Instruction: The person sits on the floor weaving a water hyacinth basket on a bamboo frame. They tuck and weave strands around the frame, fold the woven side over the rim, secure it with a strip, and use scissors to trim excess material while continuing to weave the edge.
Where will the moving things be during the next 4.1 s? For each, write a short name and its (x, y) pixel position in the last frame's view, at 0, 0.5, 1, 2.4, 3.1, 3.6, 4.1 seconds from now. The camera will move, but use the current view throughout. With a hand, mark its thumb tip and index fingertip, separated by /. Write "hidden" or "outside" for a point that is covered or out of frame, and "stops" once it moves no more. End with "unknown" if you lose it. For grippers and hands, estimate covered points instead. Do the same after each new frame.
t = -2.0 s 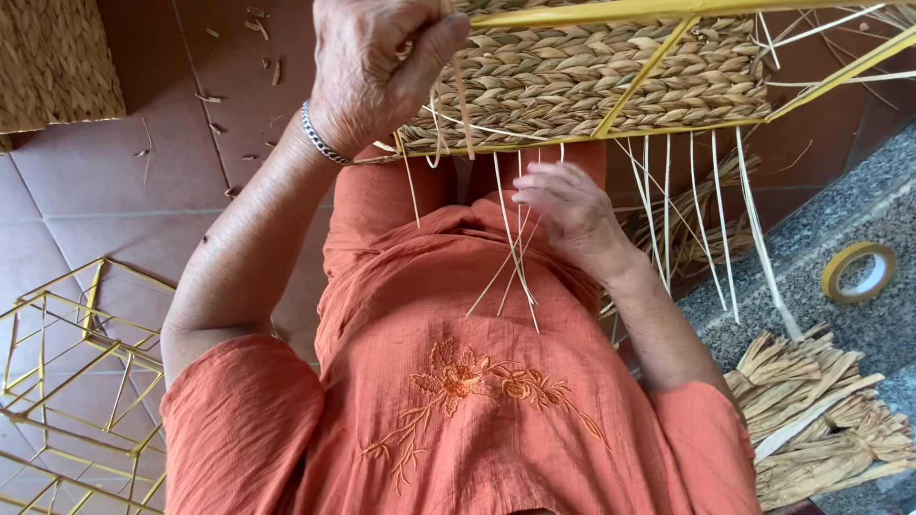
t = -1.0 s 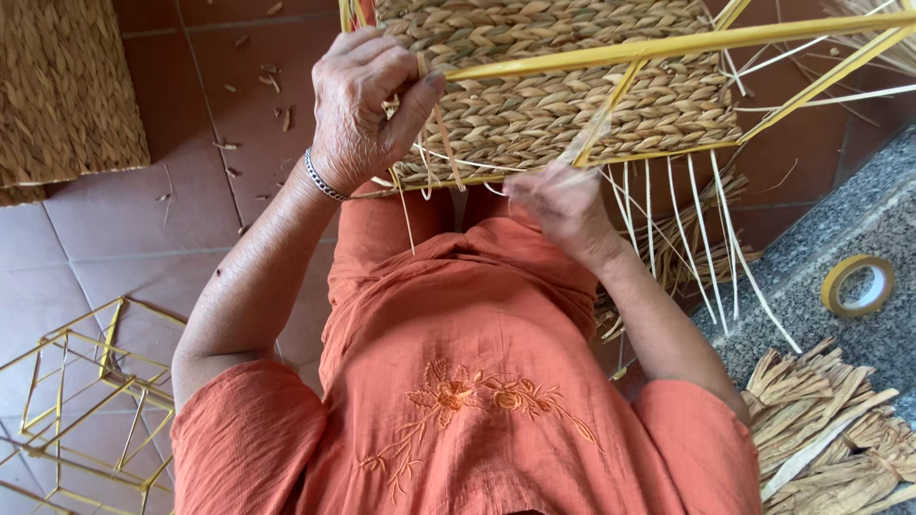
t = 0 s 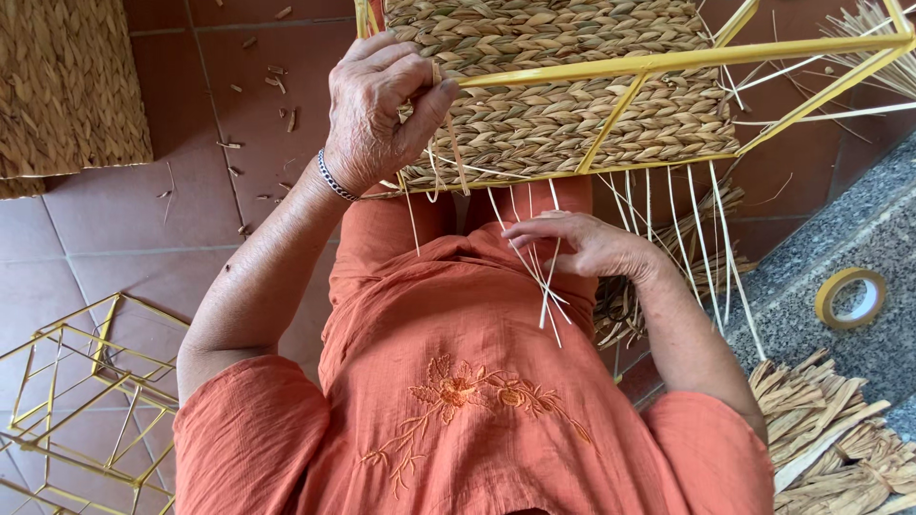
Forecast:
partly woven basket with yellow frame: (565, 86) (576, 113) (564, 66) (569, 90) (571, 63) (572, 64) (581, 45)
left hand: (451, 87)/(430, 91) (442, 89)/(423, 97) (505, 74)/(479, 77) (490, 65)/(473, 57) (486, 75)/(469, 65) (487, 79)/(473, 64) (507, 80)/(521, 48)
right hand: (551, 272)/(506, 234) (502, 246)/(485, 229) (497, 153)/(480, 150) (550, 205)/(529, 197) (511, 135)/(502, 132) (527, 146)/(529, 111) (535, 210)/(534, 198)

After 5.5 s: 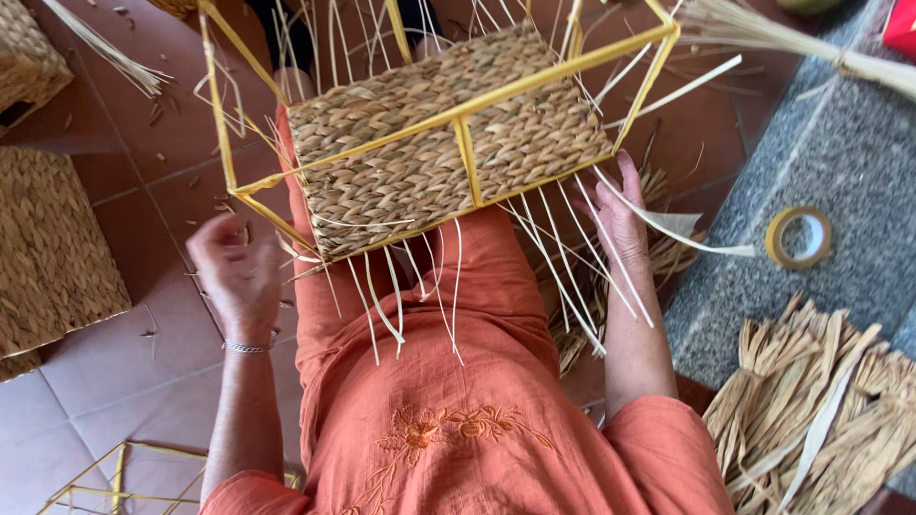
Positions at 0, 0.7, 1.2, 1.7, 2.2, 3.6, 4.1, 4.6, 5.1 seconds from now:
partly woven basket with yellow frame: (447, 132) (423, 101) (430, 79) (435, 118) (412, 99) (396, 83) (398, 75) (410, 82) (418, 83)
left hand: (273, 238)/(239, 223) (298, 261)/(290, 254) (291, 225)/(282, 222) (285, 174)/(284, 183) (267, 147)/(270, 174) (355, 156)/(321, 131) (366, 125)/(356, 111) (351, 180)/(343, 177) (360, 216)/(359, 192)
right hand: (597, 175)/(620, 134) (601, 170)/(615, 171) (615, 146)/(634, 149) (576, 116)/(585, 98) (559, 88)/(574, 55) (336, 151)/(336, 84) (348, 164)/(356, 100) (376, 185)/(376, 180) (390, 182)/(397, 179)

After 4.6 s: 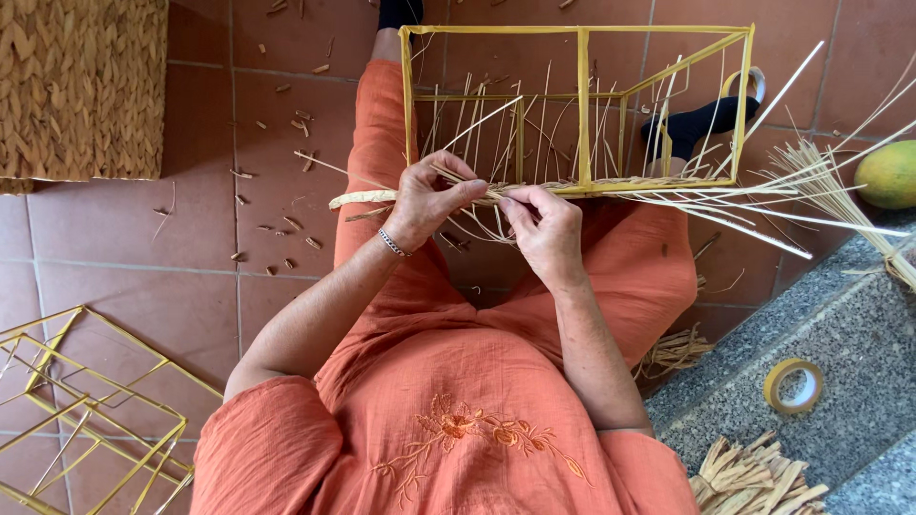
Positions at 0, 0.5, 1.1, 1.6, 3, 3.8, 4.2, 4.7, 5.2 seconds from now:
partly woven basket with yellow frame: (572, 122) (571, 120) (573, 119) (573, 123) (576, 124) (580, 117) (575, 122) (579, 92) (584, 100)
left hand: (482, 185)/(473, 177) (466, 217)/(478, 196) (486, 182)/(508, 175) (496, 186)/(499, 183) (466, 96)/(464, 91) (464, 128)/(466, 78) (445, 203)/(447, 184) (450, 142)/(453, 126) (453, 157)/(464, 125)
right hand: (505, 201)/(506, 196) (506, 198)/(515, 200) (509, 192)/(516, 195) (507, 198)/(515, 201) (571, 202)/(577, 175) (575, 206)/(587, 185) (533, 198)/(537, 175) (530, 150)/(542, 132) (530, 159)/(538, 144)

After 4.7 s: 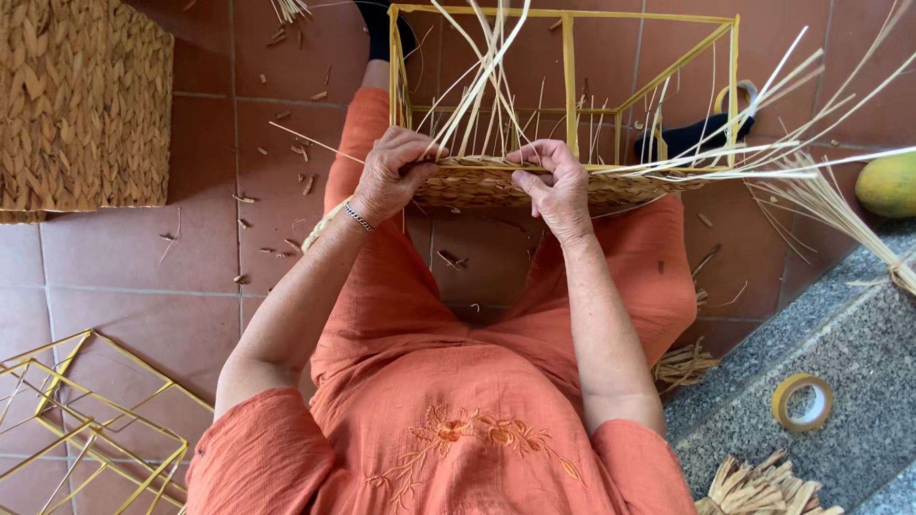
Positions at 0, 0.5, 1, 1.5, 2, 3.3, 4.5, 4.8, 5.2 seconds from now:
partly woven basket with yellow frame: (561, 117) (567, 124) (561, 130) (590, 130) (583, 125) (572, 150) (560, 160) (563, 146) (583, 125)
left hand: (437, 168)/(439, 152) (441, 182)/(451, 150) (476, 217)/(487, 207) (642, 194)/(661, 162) (622, 176)/(629, 173) (572, 225)/(582, 211) (559, 248)/(574, 233) (570, 227)/(583, 209) (589, 206)/(598, 177)
right hand: (517, 173)/(528, 156) (518, 181)/(526, 166) (587, 227)/(591, 213) (704, 199)/(796, 155) (684, 189)/(765, 137) (595, 243)/(614, 216) (580, 259)/(580, 264) (596, 237)/(617, 213) (675, 249)/(727, 230)

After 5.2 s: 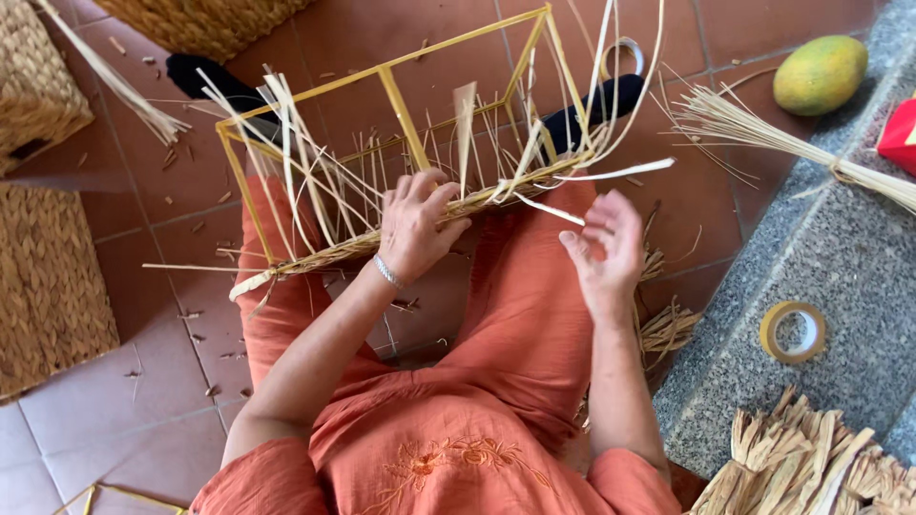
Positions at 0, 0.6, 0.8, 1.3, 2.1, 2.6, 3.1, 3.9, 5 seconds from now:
left hand: (466, 221)/(460, 192) (560, 219)/(552, 128) (566, 198)/(561, 131) (574, 168)/(567, 154) (489, 211)/(501, 197) (503, 214)/(500, 193) (521, 179)/(541, 171) (482, 138)/(483, 128) (470, 207)/(468, 176)
right hand: (563, 234)/(609, 198) (559, 199)/(612, 106) (525, 212)/(577, 107) (530, 186)/(558, 128) (534, 184)/(538, 179) (534, 179)/(542, 178) (540, 173)/(552, 157) (584, 153)/(580, 135) (552, 170)/(555, 133)

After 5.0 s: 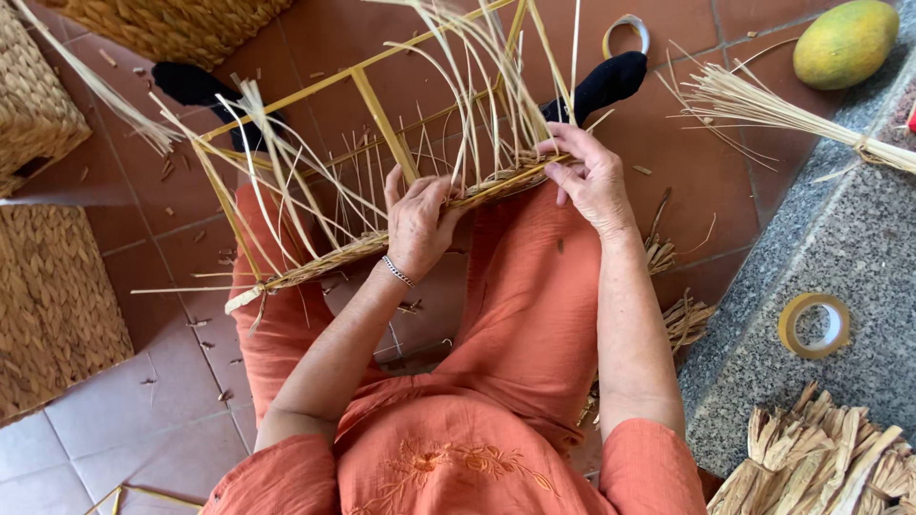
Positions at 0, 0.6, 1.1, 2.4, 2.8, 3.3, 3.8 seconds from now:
partly woven basket with yellow frame: (386, 154) (379, 184) (394, 180) (352, 143) (351, 141) (348, 154) (333, 151)
left hand: (463, 209)/(457, 178) (436, 202)/(432, 194) (431, 192)/(434, 184) (212, 250)/(194, 231) (82, 269)/(80, 274) outside (151, 200)/(172, 198)
right hand: (548, 166)/(550, 125) (535, 169)/(542, 137) (513, 170)/(507, 154) (457, 152)/(455, 147) (313, 257)/(304, 250) (288, 262)/(275, 243) (277, 255)/(232, 229)

